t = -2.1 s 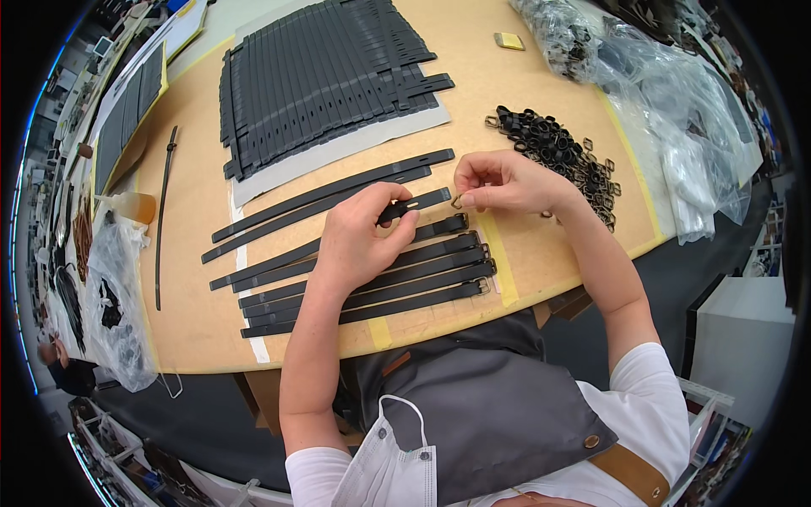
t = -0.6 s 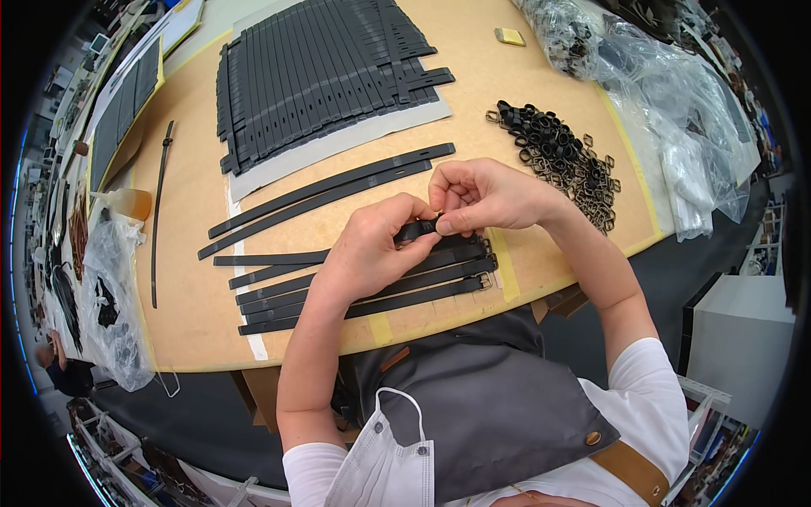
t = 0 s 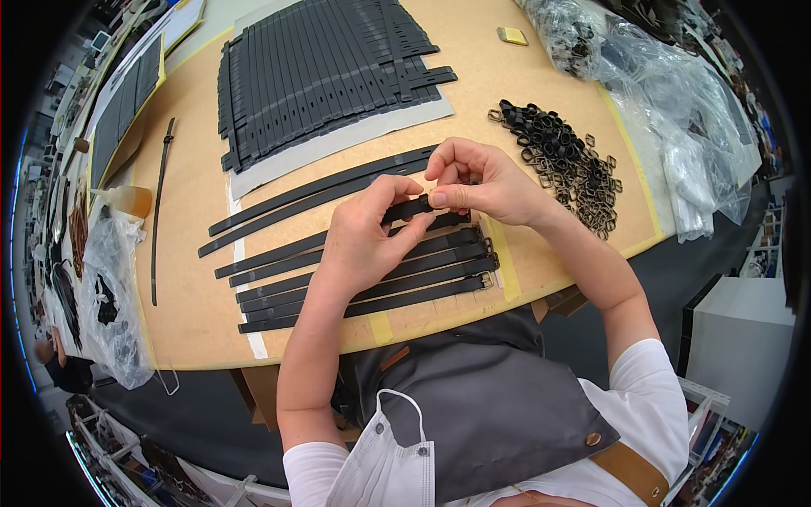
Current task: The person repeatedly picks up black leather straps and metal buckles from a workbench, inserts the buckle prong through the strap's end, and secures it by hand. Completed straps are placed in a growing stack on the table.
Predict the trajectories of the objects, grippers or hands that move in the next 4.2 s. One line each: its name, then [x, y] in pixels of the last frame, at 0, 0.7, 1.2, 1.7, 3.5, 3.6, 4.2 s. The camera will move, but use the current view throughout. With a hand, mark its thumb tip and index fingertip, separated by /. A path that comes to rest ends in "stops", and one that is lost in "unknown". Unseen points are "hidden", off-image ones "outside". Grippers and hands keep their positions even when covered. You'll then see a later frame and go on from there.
metal buckle: [430, 200] [440, 211] hidden hidden [464, 188] [465, 192] [464, 204]
left hand: [428, 218]/[417, 197] [426, 228]/[422, 211] [427, 231]/[418, 210] [424, 231]/[414, 215] [413, 209]/[416, 196] [412, 208]/[415, 197] [390, 196]/[383, 185]
right hand: [431, 198]/[431, 182] [443, 201]/[433, 198] [435, 217]/[437, 218] [438, 217]/[442, 219] [491, 155]/[501, 147] [505, 146]/[515, 142] [486, 173]/[475, 162]

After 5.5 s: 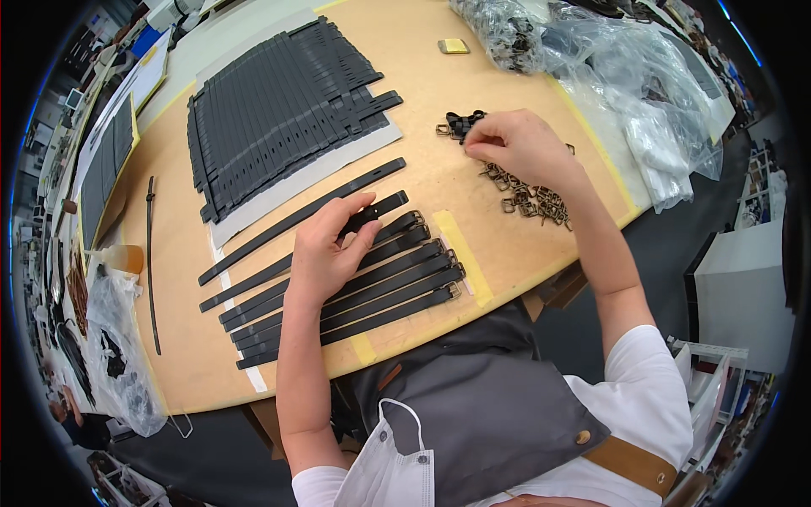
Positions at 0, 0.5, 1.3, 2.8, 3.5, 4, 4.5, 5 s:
black leather strap: [293, 260] [289, 265] [275, 272] [282, 274] stops
metal buckle: hidden hidden [387, 211] [385, 221] [414, 209] stops
small black keeper loop: [370, 213] [370, 222] [357, 225] [366, 231] [385, 233] hidden hidden hidden
left hand: [375, 227]/[369, 201] [379, 229]/[375, 211] [370, 232]/[362, 215] [382, 239]/[372, 220] [383, 245]/[373, 228] stops
right hand: [475, 151]/[476, 146] [489, 168]/[488, 158] [392, 210]/[393, 208] [397, 215]/[382, 205] [386, 227]/[397, 230] [389, 230]/[399, 231] stops

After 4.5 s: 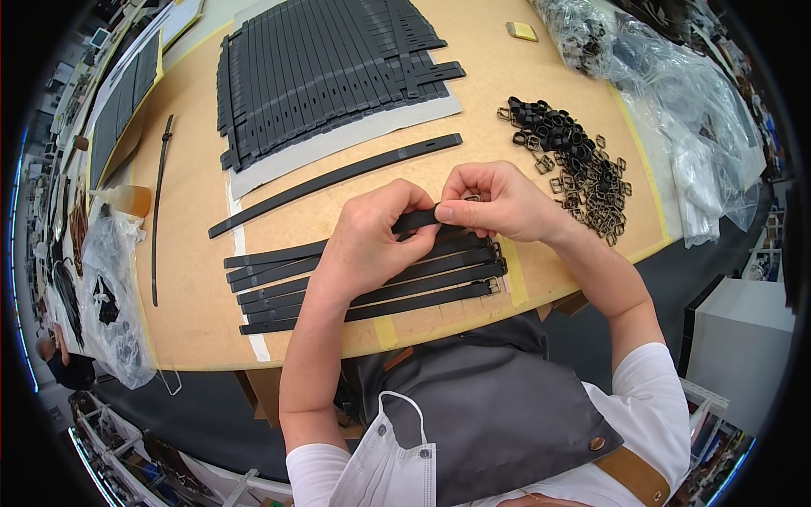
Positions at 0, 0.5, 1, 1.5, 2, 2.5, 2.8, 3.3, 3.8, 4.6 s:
black leather strap: [322, 247] [324, 242] [326, 236] [306, 239] stops
black leather strap: [332, 177] [332, 177] [332, 177] [322, 210] [318, 185] [310, 185] [239, 180] [295, 198] [295, 204] [317, 213]
black leather strap: hidden hidden hidden [315, 185] [315, 191] [305, 193] [322, 169] stops
small black keeper loop: hidden hidden hidden hidden hidden hidden hidden [482, 131] [450, 138] hidden
left hand: [430, 226]/[423, 210] [430, 230]/[427, 210] [432, 229]/[429, 208] [409, 192]/[408, 178] [394, 180]/[394, 164] [386, 172]/[382, 162] [335, 142]/[335, 128] [399, 176]/[397, 153] [395, 176]/[394, 157] [424, 182]/[424, 160]
right hand: [437, 211]/[448, 215] [436, 214]/[446, 215] [436, 212]/[450, 227] [445, 149]/[446, 149] [446, 155]/[455, 146] [436, 160]/[438, 153] [461, 138]/[457, 130] [491, 139]/[492, 140] [465, 144]/[460, 135] [459, 152]/[466, 136]

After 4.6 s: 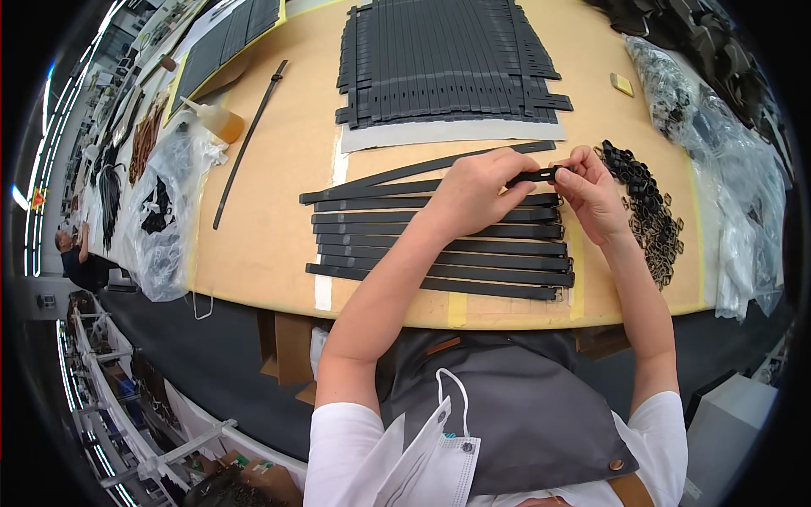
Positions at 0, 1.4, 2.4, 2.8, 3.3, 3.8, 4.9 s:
metal buckle: hidden hidden hidden hidden [590, 214] [559, 162] [531, 193]
pile of metal buckles: [656, 232] [656, 232] [650, 233] [642, 207] [650, 196] stops
left hand: [528, 187]/[532, 169] [520, 196]/[520, 180] [519, 197]/[521, 182] [520, 196]/[520, 179] [521, 196]/[523, 179] [516, 180]/[513, 162] [522, 202]/[521, 186]
right hand: [560, 172]/[566, 160] [625, 168]/[622, 161] [626, 265]/[675, 220] [617, 221]/[637, 202] [592, 215]/[597, 216] [573, 154]/[570, 158] [540, 199]/[541, 191]

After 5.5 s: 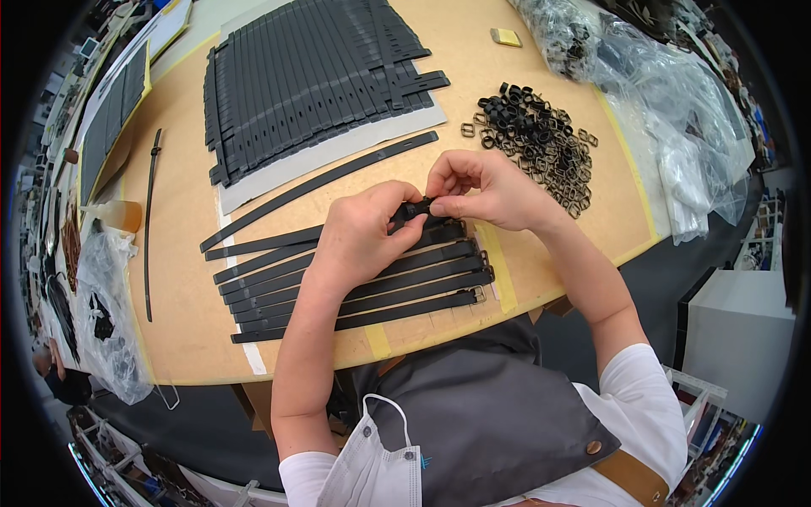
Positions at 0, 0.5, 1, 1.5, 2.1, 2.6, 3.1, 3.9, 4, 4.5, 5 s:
black leather strap: [316, 233] [316, 229] [300, 239] [317, 241] [311, 241] [311, 241] [312, 242] [315, 237] [309, 234] [343, 254] [338, 265]
metal buckle: [426, 204] [422, 203] [429, 188] [446, 204] [458, 195] [457, 197] [461, 200] [460, 206] [461, 203] [464, 200] [457, 224]
left hand: [418, 220]/[411, 200] [423, 219]/[415, 198] [409, 211]/[401, 188] [416, 227]/[419, 202] [415, 225]/[406, 204] [415, 224]/[406, 205] [418, 228]/[411, 206] [420, 230]/[417, 211] [413, 231]/[408, 208] [290, 258]/[285, 252] [316, 274]/[312, 264]
right hand: [435, 211]/[433, 196] [428, 204]/[433, 184] [468, 167]/[445, 165] [424, 224]/[420, 213] [427, 205]/[428, 213] [425, 207]/[428, 214] [425, 212]/[434, 218] [420, 224]/[431, 228] [422, 219]/[433, 225] [426, 225]/[443, 224] [421, 146]/[417, 134]

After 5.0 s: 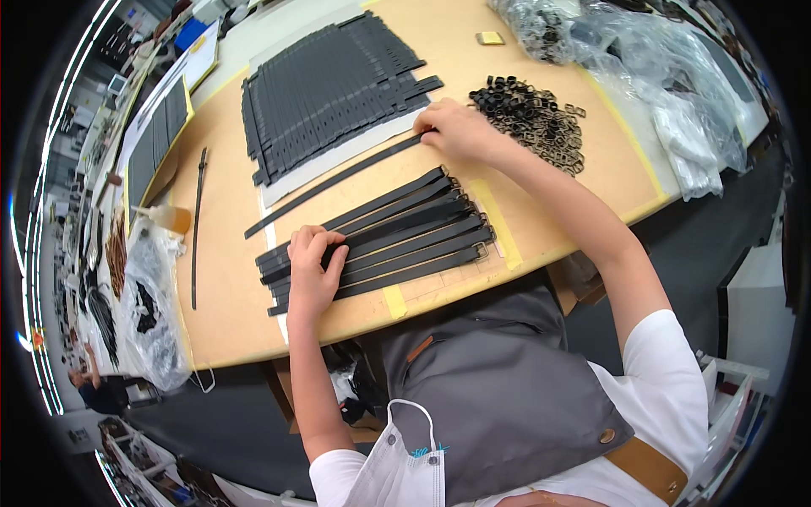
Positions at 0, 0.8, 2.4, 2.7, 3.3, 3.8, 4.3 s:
black leather strap: [335, 179] [317, 189] [319, 213] [317, 213] [313, 215] [317, 214] [323, 217]
metal buckle: [461, 120] [461, 120] hidden [449, 120] [432, 151] [430, 154] [422, 173]
left hand: [343, 251]/[339, 242] [394, 159]/[388, 144] [396, 170]/[391, 149] [395, 169]/[388, 153] [384, 168]/[377, 155] [394, 171]/[387, 158] [407, 190]/[400, 175]
right hand: [425, 139]/[421, 131] [473, 100]/[474, 97] [460, 115]/[466, 112] [446, 122]/[452, 116] [439, 146]/[435, 142] [433, 155]/[435, 152] [425, 173]/[425, 172]

